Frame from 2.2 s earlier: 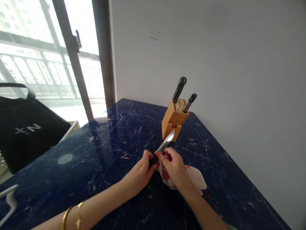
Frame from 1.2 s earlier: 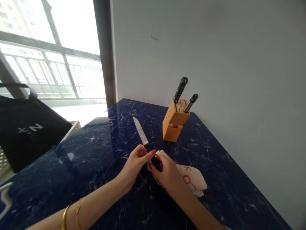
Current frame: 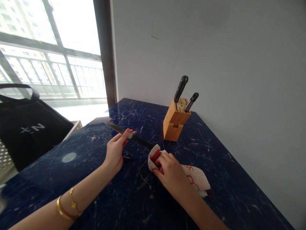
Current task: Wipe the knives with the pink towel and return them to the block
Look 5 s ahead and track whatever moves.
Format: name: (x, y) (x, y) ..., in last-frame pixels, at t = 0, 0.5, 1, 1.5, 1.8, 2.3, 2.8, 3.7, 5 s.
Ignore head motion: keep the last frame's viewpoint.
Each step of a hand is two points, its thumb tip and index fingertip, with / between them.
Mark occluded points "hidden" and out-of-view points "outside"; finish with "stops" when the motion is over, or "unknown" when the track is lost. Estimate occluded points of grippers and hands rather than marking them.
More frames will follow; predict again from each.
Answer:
black-handled kitchen knife: (133, 136) (146, 148) (141, 146) (142, 146) (142, 147) (141, 147) (141, 147) (142, 148) (147, 149)
pink and red patterned towel: (188, 176) (191, 176) (188, 176) (187, 176) (188, 176) (187, 176) (189, 177) (195, 179) (213, 183)
left hand: (130, 132)/(132, 131) (147, 145)/(149, 146) (150, 147)/(151, 150) (150, 148)/(152, 151) (150, 148)/(152, 151) (150, 147)/(152, 149) (149, 148)/(151, 151) (149, 147)/(151, 150) (147, 145)/(148, 147)
right hand: (154, 169)/(157, 167) (161, 156)/(156, 153) (157, 157)/(151, 155) (153, 158)/(152, 159) (155, 158)/(154, 155) (154, 158)/(154, 158) (155, 158)/(154, 157) (156, 159)/(157, 159) (169, 160)/(169, 161)

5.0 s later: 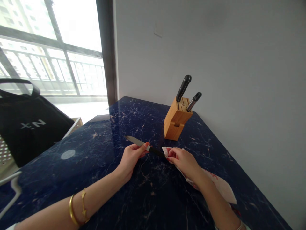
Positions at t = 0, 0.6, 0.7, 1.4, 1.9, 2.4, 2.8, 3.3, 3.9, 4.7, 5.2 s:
black-handled kitchen knife: (148, 148) (143, 145) (144, 146) (145, 145) (146, 146) (146, 142) (148, 138) (146, 145) (146, 147) (148, 152) (144, 155)
pink and red patterned towel: (213, 181) (200, 177) (198, 177) (207, 180) (211, 182) (211, 181) (209, 180) (209, 180) (204, 179) (199, 178) (197, 178)
left hand: (149, 143)/(150, 145) (152, 146)/(153, 148) (153, 147)/(154, 149) (149, 145)/(151, 146) (148, 142)/(149, 143) (147, 139)/(149, 140) (147, 140)/(149, 145) (146, 142)/(147, 150) (150, 146)/(153, 153) (156, 151)/(156, 159) (157, 153)/(157, 161)
right hand: (170, 158)/(170, 159) (159, 157)/(160, 156) (158, 156)/(158, 155) (164, 156)/(164, 156) (168, 155)/(170, 154) (166, 155)/(166, 154) (170, 151)/(169, 148) (170, 151)/(168, 148) (166, 154)/(168, 154) (163, 152)/(162, 155) (162, 152)/(162, 153)

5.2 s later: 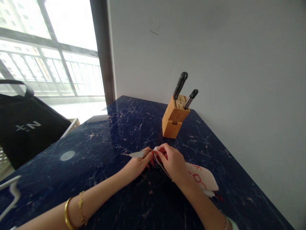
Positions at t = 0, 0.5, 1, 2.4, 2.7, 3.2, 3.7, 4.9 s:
black-handled kitchen knife: (141, 154) (140, 155) (140, 155) (144, 149) (145, 150) (145, 150) (144, 150) (147, 152)
right hand: (160, 150)/(159, 151) (161, 150)/(160, 151) (162, 149)/(161, 151) (166, 150)/(164, 152) (162, 152)/(159, 153) (161, 154)/(160, 151) (159, 154)/(155, 154) (167, 149)/(162, 146)

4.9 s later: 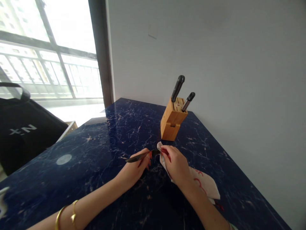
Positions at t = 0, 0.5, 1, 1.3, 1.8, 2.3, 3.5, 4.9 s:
black-handled kitchen knife: (145, 155) (143, 150) (146, 151) (145, 152) (146, 152) (147, 152) (143, 154) (138, 140)
pink and red patterned towel: (197, 179) (198, 178) (200, 181) (198, 179) (199, 181) (183, 179) (189, 178) (172, 170)
left hand: (151, 156)/(153, 161) (147, 148)/(149, 156) (148, 149)/(152, 157) (149, 151)/(152, 159) (149, 150)/(152, 158) (149, 151)/(152, 159) (150, 152)/(153, 159) (137, 140)/(142, 146)
right hand: (165, 153)/(160, 149) (167, 152)/(163, 149) (172, 149)/(169, 147) (166, 153)/(163, 150) (171, 149)/(169, 146) (174, 146)/(170, 142) (159, 155)/(153, 150) (155, 139)/(155, 130)

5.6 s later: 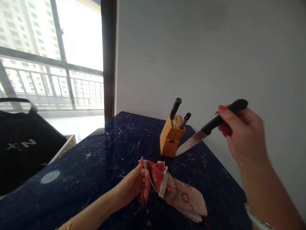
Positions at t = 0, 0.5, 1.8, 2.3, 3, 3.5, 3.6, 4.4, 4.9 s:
black-handled kitchen knife: (207, 130) (212, 118) (204, 109) (197, 111) (194, 114) stops
left hand: (143, 160)/(147, 185) (145, 162)/(148, 183) (146, 164)/(149, 184) stops
right hand: (219, 110)/(218, 110) (225, 101)/(226, 103) (208, 97)/(210, 101) (195, 106)/(196, 110) (193, 110)/(192, 119) (197, 110)/(193, 123) (197, 110)/(193, 123) (200, 110)/(195, 119) (189, 145)/(186, 141)

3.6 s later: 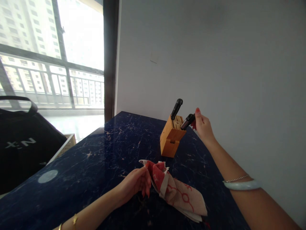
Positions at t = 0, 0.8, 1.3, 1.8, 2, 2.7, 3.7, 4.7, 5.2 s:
pink and red patterned towel: (174, 190) (174, 190) (174, 190) (174, 189) (174, 189) (160, 163) (159, 163) (162, 170) (160, 170)
left hand: (147, 164)/(150, 183) (147, 164)/(150, 183) (147, 164)/(151, 182) (149, 165)/(152, 173) (149, 167)/(150, 167) (135, 165)/(140, 152) (140, 174)/(154, 164) (145, 162)/(144, 168) (146, 162)/(146, 157)
right hand: (198, 111)/(193, 124) (200, 112)/(195, 121) (189, 145)/(187, 142) (182, 179)/(180, 176) (193, 193)/(188, 187) (174, 160)/(174, 159) (182, 172)/(178, 171) (171, 172)/(169, 168) (169, 171)/(167, 169)

